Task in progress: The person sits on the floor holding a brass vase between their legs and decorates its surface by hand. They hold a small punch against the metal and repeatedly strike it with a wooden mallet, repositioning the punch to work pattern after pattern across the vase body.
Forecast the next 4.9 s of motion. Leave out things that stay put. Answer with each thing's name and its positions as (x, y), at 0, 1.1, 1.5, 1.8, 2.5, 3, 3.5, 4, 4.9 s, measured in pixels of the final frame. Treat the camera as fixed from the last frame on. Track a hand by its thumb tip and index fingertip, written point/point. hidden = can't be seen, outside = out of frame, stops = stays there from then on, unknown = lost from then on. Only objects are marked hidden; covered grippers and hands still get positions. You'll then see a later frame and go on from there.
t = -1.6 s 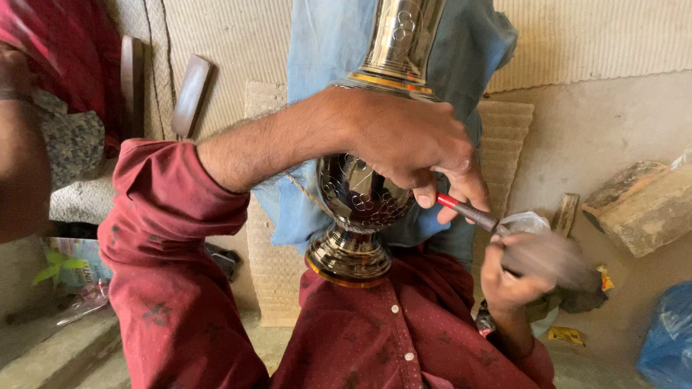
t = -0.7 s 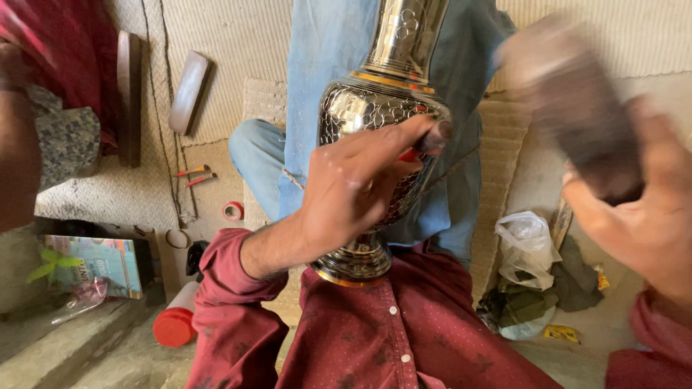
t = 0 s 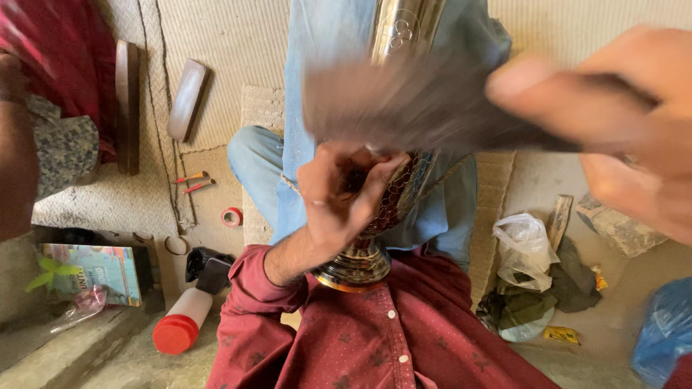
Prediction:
metal punch with red band: (374, 151) (459, 159) (468, 159) (468, 192) (449, 140) (407, 134) (389, 142) (444, 126) (473, 174)
dark wooden mallet stick: (465, 106) (569, 153) (525, 187) (571, 235) (533, 176) (606, 93) (503, 118) (605, 84) (544, 193)
left hand: (390, 158)/(372, 144) (431, 181)/(474, 140) (427, 176)/(484, 144) (428, 203)/(499, 192) (429, 152)/(477, 124) (396, 152)/(393, 117) (410, 148)/(401, 129) (421, 151)/(446, 102) (441, 185)/(510, 163)
right hand: (588, 132)/(531, 88) (554, 206)/(601, 143) (498, 241)/(536, 194) (495, 233)/(577, 227) (491, 223)/(559, 162) (521, 183)/(604, 79) (598, 157)/(589, 121) (602, 177)/(605, 153) (511, 222)/(531, 211)

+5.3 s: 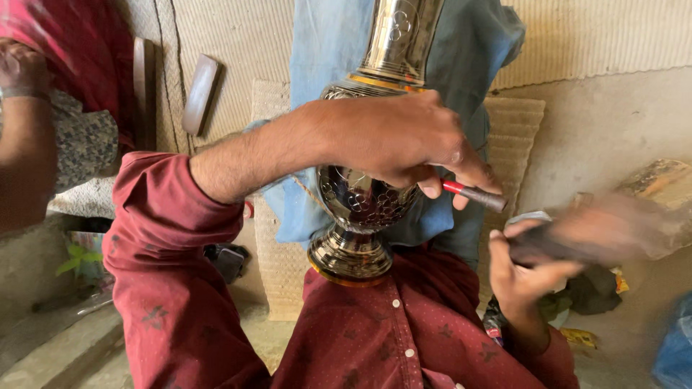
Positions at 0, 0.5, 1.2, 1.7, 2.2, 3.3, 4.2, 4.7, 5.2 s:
metal punch with red band: (471, 193) (473, 194) (407, 113) (393, 131) hidden (411, 132) (488, 139) (495, 152) (489, 145)
dark wooden mallet stick: (586, 236) (590, 261) (561, 160) (618, 76) (500, 124) (533, 107) (626, 154) (614, 201) (561, 161)
left hand: (431, 198)/(508, 195) (434, 197)/(500, 204) (416, 134)/(415, 81) (395, 144)/(386, 122) (391, 152)/(364, 151) (415, 139)/(407, 111) (456, 165)/(519, 114) (458, 170)/(526, 145) (453, 162)/(515, 125)
right hand: (495, 227)/(553, 223) (511, 226)/(603, 245) (526, 192)/(587, 167) (588, 149)/(573, 83) (592, 177)/(522, 120) (632, 161)/(599, 113) (541, 208)/(617, 150) (517, 222)/(633, 196) (530, 217)/(588, 162)

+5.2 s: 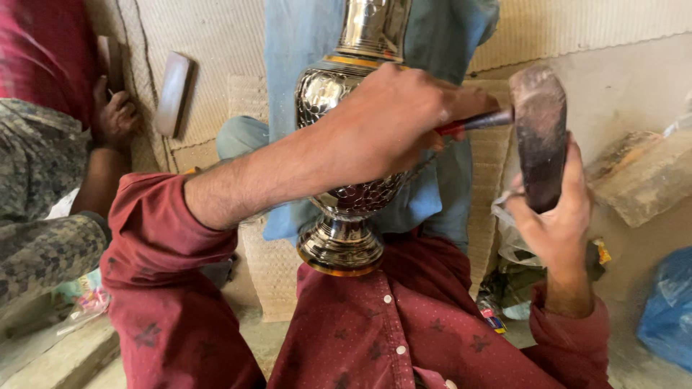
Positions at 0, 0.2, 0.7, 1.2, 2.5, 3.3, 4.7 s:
metal punch with red band: (471, 123) (471, 114) (483, 128) (433, 130) (457, 192) (460, 186) (443, 148)
dark wooden mallet stick: (541, 138) (604, 134) (614, 161) (574, 232) (596, 247) (541, 214) (529, 139)
left hand: (437, 143)/(496, 101) (437, 140)/(493, 91) (442, 144)/(508, 110) (420, 162)/(450, 117) (420, 203)/(496, 190) (424, 197)/(500, 190) (413, 163)/(459, 117)
right hand: (514, 196)/(566, 136) (516, 191)/(610, 137) (535, 193)/(652, 146) (455, 201)/(536, 194) (505, 225)/(606, 241) (483, 216)/(559, 219) (538, 177)/(592, 132)

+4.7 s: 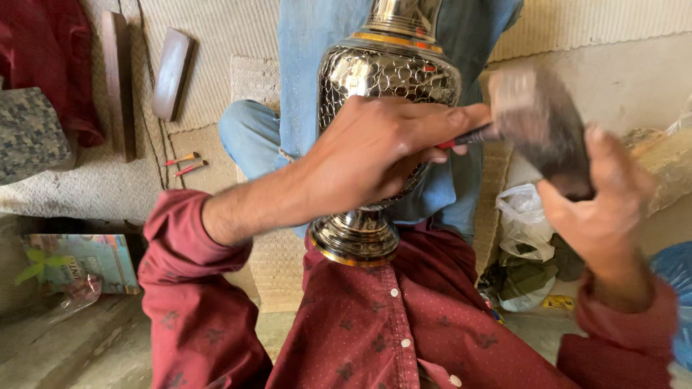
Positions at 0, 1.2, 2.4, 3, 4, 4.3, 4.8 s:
metal punch with red band: (467, 137) (341, 125) (462, 192) (467, 195) (472, 157) (419, 124) (370, 131)
dark wooden mallet stick: (546, 132) (513, 103) (578, 275) (551, 237) (543, 168) (609, 77) (484, 90)
left hand: (433, 152)/(487, 106) (380, 146)/(342, 121) (428, 200)/(499, 201) (425, 202)/(495, 209) (394, 171)/(478, 136) (401, 136)/(424, 90) (390, 138)/(355, 109)
right hand: (551, 171)/(614, 126) (619, 166)/(582, 80) (500, 221)/(520, 223) (496, 218)/(554, 218) (532, 193)/(585, 178) (570, 168)/(610, 94) (604, 116)/(540, 50)

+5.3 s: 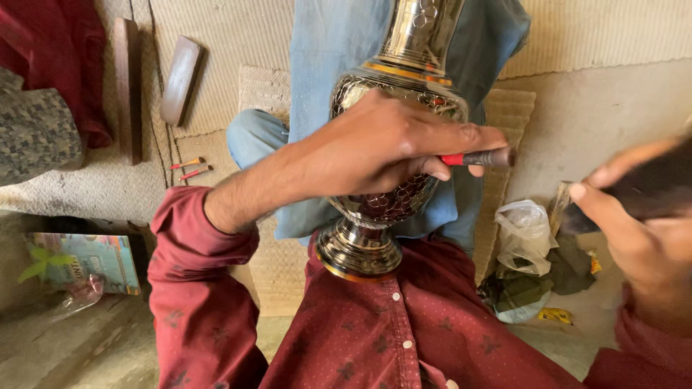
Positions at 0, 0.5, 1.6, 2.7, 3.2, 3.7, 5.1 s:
metal punch with red band: (476, 158) (458, 140) (369, 148) (394, 142) (415, 116) (483, 169) (386, 124)
dark wooden mallet stick: (643, 189) (578, 99) (439, 101) (488, 95) (517, 103) (609, 216) (467, 64)
left hand: (435, 168)/(498, 131) (422, 157)/(464, 116) (381, 155)/(326, 139) (404, 147)/(386, 118) (428, 135)/(431, 76) (447, 186)/(518, 163) (394, 142)/(380, 110)
right hand: (577, 185)/(609, 187) (577, 160)/(622, 104) (604, 129)/(473, 79) (587, 116)/(541, 35) (587, 155)/(576, 77) (533, 214)/(640, 205) (615, 120)/(515, 58)

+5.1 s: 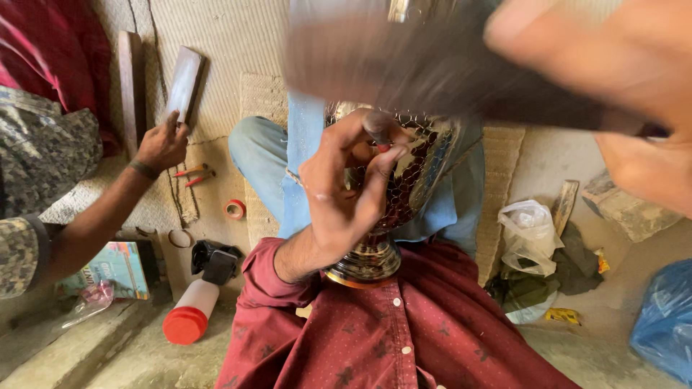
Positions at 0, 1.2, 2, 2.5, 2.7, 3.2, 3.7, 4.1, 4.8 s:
metal punch with red band: (379, 132) (397, 124) (437, 137) (483, 168) (475, 177) (469, 135) (393, 114) (387, 130) (468, 137)
dark wooden mallet stick: (460, 70) (632, 44) (525, 123) (588, 179) (602, 219) (555, 123) (519, 82) (521, 71) (528, 140)
left hand: (389, 149)/(373, 119) (406, 145)/(394, 105) (421, 155)/(456, 108) (450, 185)/(526, 161) (436, 188)/(504, 172) (435, 153)/(487, 121) (404, 135)/(392, 91) (402, 143)/(382, 116) (447, 155)/(495, 118)
right hand: (610, 123)/(506, 64) (619, 120)/(571, 29) (579, 172)/(584, 102) (513, 203)/(579, 184) (530, 209)/(657, 199) (554, 177)/(591, 148) (582, 143)/(584, 73) (595, 137)/(575, 71) (530, 194)/(571, 138)

